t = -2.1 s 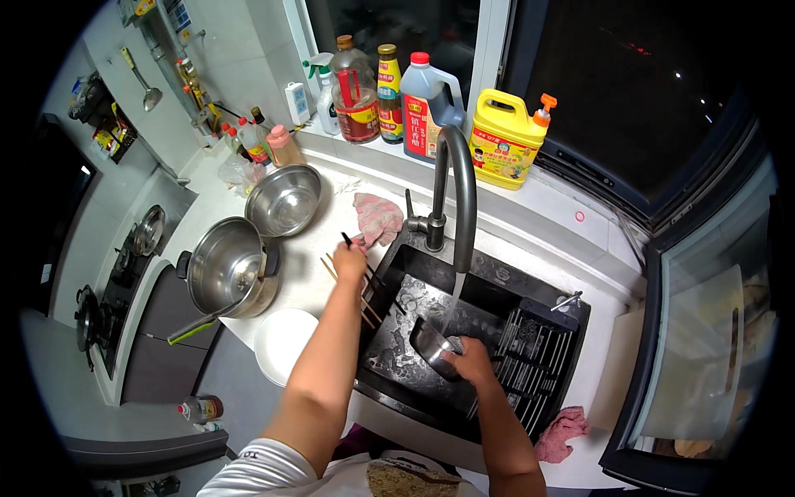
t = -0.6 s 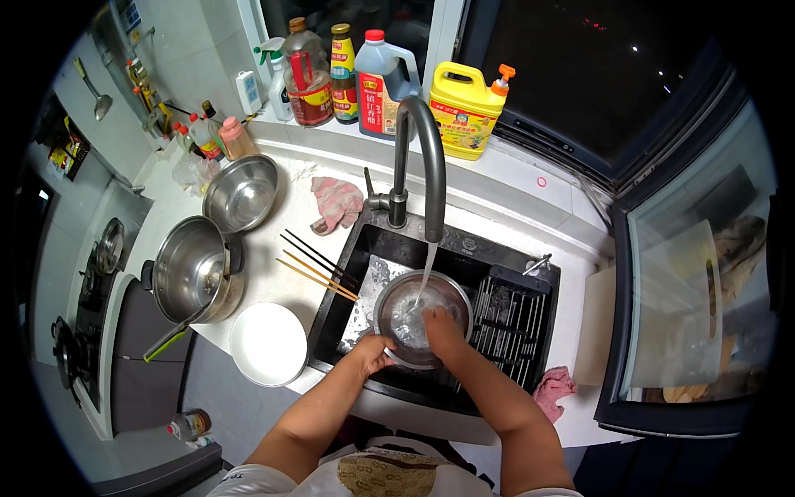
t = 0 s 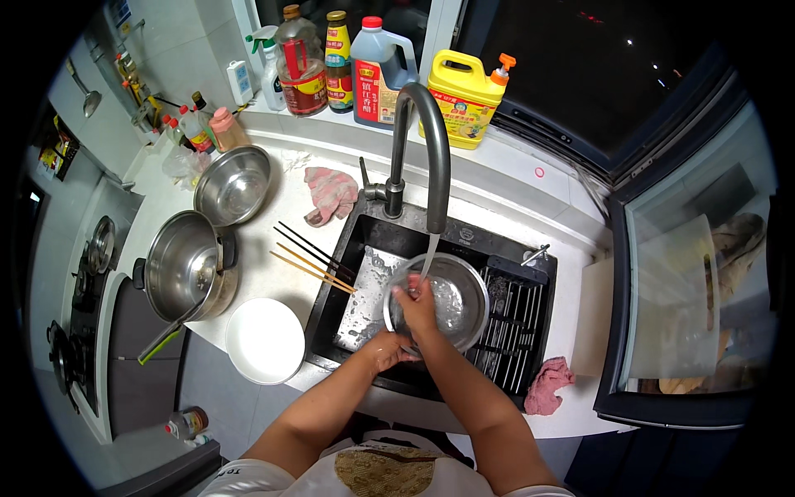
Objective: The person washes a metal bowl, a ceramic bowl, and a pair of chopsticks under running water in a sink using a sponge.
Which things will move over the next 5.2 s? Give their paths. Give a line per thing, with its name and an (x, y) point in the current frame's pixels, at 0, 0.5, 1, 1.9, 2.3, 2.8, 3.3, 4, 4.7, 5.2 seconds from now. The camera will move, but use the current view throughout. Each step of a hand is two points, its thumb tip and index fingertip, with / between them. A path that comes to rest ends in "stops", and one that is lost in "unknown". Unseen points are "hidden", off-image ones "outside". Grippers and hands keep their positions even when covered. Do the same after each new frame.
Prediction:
small steel bowl: (437, 303) (419, 298) (414, 287) (412, 303) (415, 328) (419, 313) (411, 281) (416, 294) (417, 296) (427, 281)
gray scouring sponge: (404, 285) (413, 320) (410, 306) (446, 300) (449, 333) (461, 278) (393, 286) (449, 292) (443, 281) (437, 271)
left hand: (413, 343)/(416, 327) (385, 306)/(397, 311) (387, 309)/(386, 304) (387, 330)/(387, 324) (379, 321)/(381, 320) (394, 283)/(390, 302) (380, 277)/(390, 293) (384, 283)/(395, 300) (378, 280)/(391, 297) (421, 262)/(428, 263)
right hand: (395, 291)/(409, 279) (424, 350)/(419, 340) (399, 337)/(394, 318) (440, 326)/(435, 313) (449, 352)/(450, 351) (456, 287)/(453, 282) (388, 309)/(395, 282) (459, 286)/(455, 289) (454, 272)/(441, 273) (422, 284)/(427, 264)

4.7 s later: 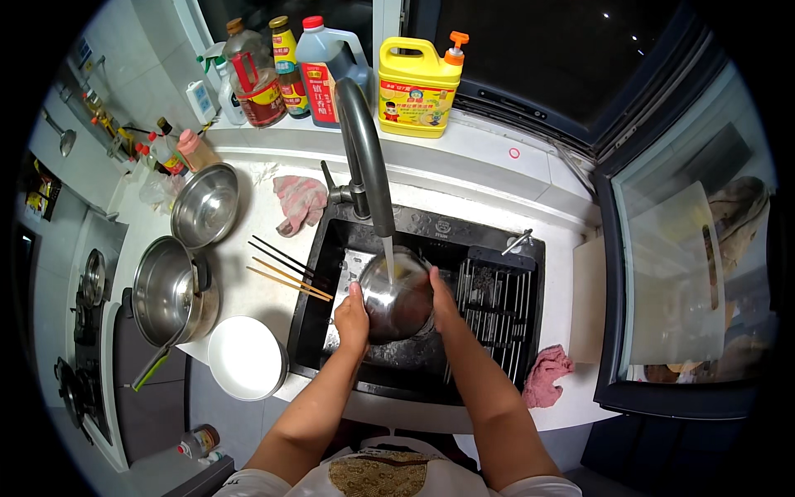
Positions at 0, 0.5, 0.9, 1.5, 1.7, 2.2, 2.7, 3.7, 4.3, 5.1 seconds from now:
small steel bowl: (396, 297) (404, 280) (389, 293) (368, 310) (363, 312) (397, 293) (407, 307) (396, 299) (399, 308) (410, 316)
gray scouring sponge: (421, 279) (411, 269) (418, 287) (419, 291) (424, 287) (423, 313) (426, 295) (384, 307) (402, 314) (369, 311)
left hand: (352, 285)/(369, 300) (397, 261)/(405, 261) (350, 285)/(367, 289) (330, 333)/(352, 324) (326, 338)/(346, 325) (371, 293)/(386, 289) (377, 316)/(372, 315) (376, 324)/(369, 303) (373, 340)/(377, 320) (382, 342)/(392, 327)
right hand: (433, 268)/(422, 270) (396, 285)/(401, 264) (409, 303)/(420, 284) (435, 278)/(424, 286) (440, 279)/(431, 282) (445, 287)/(434, 298) (423, 302)/(423, 296) (395, 351)/(382, 333) (404, 324)/(397, 311) (377, 319)/(365, 306)

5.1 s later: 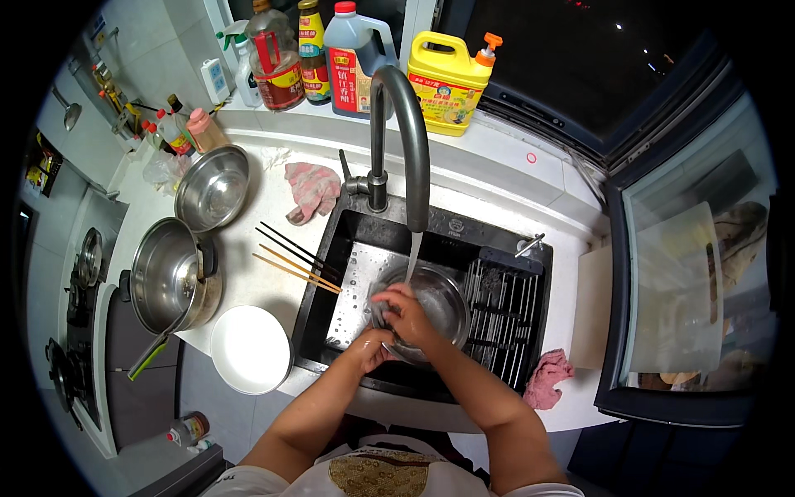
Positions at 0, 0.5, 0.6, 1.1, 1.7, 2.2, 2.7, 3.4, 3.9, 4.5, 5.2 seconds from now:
small steel bowl: (421, 313) (417, 303) (418, 305) (414, 287) (406, 290) (408, 300) (408, 305) (415, 325) (415, 332) (403, 305) (399, 296)
gray scouring sponge: (380, 306) (392, 311) (402, 307) (391, 328) (385, 328) (400, 323) (397, 317) (459, 295) (457, 328) (416, 279) (420, 273)
left hand: (392, 338)/(401, 323) (373, 306)/(395, 311) (378, 307)/(398, 310) (382, 300)/(383, 294) (379, 310)/(375, 291) (379, 321)/(373, 302) (376, 327)/(376, 310) (375, 332)/(380, 315) (375, 295)/(393, 301) (381, 294)/(381, 313) (367, 282)/(385, 281)
right hand: (387, 315)/(377, 300) (392, 339)/(380, 321) (395, 328)/(389, 302) (389, 342)/(387, 326) (403, 346)/(396, 327) (406, 348)/(400, 337) (418, 349)/(414, 344) (464, 325)/(452, 314) (453, 341)/(451, 331) (403, 293)/(413, 273) (422, 280)/(427, 265)

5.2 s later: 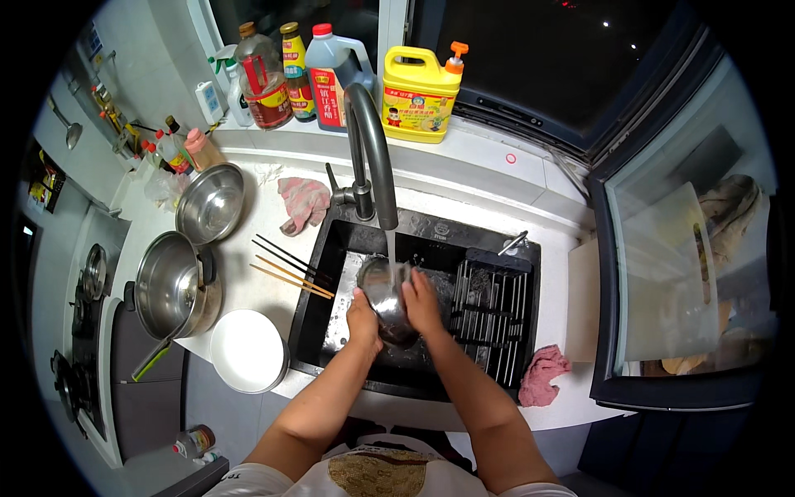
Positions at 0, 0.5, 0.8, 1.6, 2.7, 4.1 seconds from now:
small steel bowl: (386, 299) (388, 275) (390, 291) (410, 284) (393, 302) (364, 301)
gray scouring sponge: (405, 276) (454, 297) (479, 304) (483, 320) stops
left hand: (355, 287)/(373, 286) (382, 268)/(383, 261) (398, 329)/(401, 312) (364, 312)/(358, 306) (347, 253)/(331, 245) (323, 304)/(320, 268)
right hand: (407, 283)/(412, 268) (465, 295)/(467, 284) (480, 304)/(489, 294) (426, 318)/(427, 314) (419, 327)/(420, 322) (429, 325)/(427, 297)

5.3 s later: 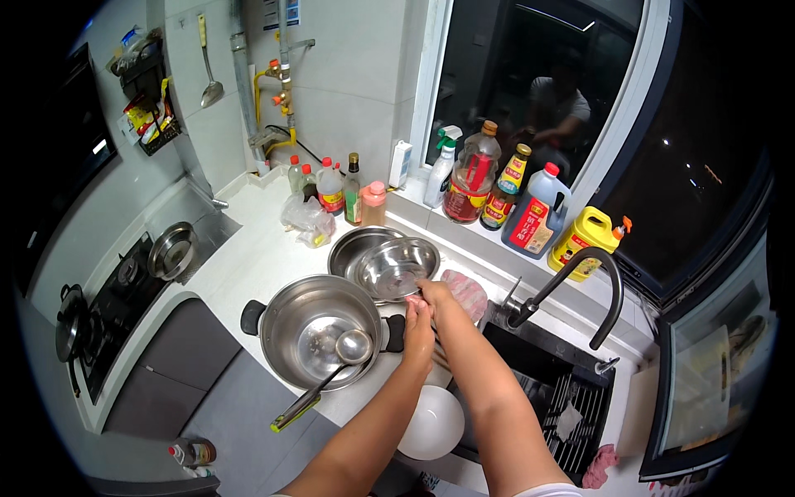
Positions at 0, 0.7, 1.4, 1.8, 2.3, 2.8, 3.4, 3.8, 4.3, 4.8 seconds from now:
small steel bowl: (396, 268) (380, 264) stops
white ceramic bowl: (430, 421) (430, 421) (421, 419) (512, 414) (510, 397) (510, 392) (509, 391) (508, 390) (513, 390) (537, 385)
second white ceramic bowl: hidden hidden (446, 463) hidden hidden hidden hidden (560, 373) stops
left hand: (422, 301)/(419, 295) (434, 346)/(436, 341) (377, 404)/(383, 402) (467, 400)/(467, 395) (481, 383)/(488, 388) (483, 384)/(472, 381) (485, 404)/(461, 396) (508, 299)/(508, 283) (501, 293)/(501, 281) (523, 354)/(533, 341)
right hand: (414, 278)/(414, 287) (447, 329)/(445, 327) (434, 418)/(426, 403) (522, 422)/(510, 411) (512, 412)/(506, 404) (503, 412)/(498, 404) (498, 412)/(491, 408) (507, 396)/(516, 408) (499, 401)/(515, 399) (558, 417)/(571, 404)

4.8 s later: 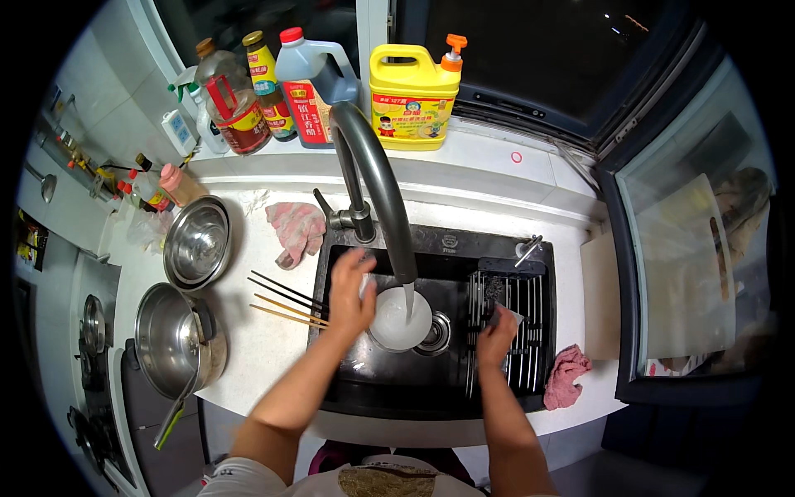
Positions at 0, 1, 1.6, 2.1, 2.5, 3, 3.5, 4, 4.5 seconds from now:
gray scouring sponge: (507, 319) (401, 337) (393, 343) (384, 350) (395, 350) (387, 351) (392, 357) (451, 334) (419, 303)
white ceramic bowl: (400, 317) (399, 316) (399, 325) (398, 323) (412, 324) (407, 330) (410, 334) (414, 340) (405, 335)
left hand: (366, 281)/(368, 261) (320, 198)/(314, 190) (378, 337)/(372, 340) (383, 326)/(377, 325) (394, 331)/(391, 317) (384, 334)/(384, 320) (383, 335)/(388, 321) (385, 299)/(412, 307) (395, 310)/(391, 333)
right hand: (484, 327)/(496, 307) (411, 347)/(406, 335) (397, 357)/(393, 333) (380, 357)/(378, 338) (386, 357)/(391, 340) (382, 363)/(384, 346) (400, 375)/(400, 360) (435, 345)/(435, 330) (414, 316)/(417, 301)

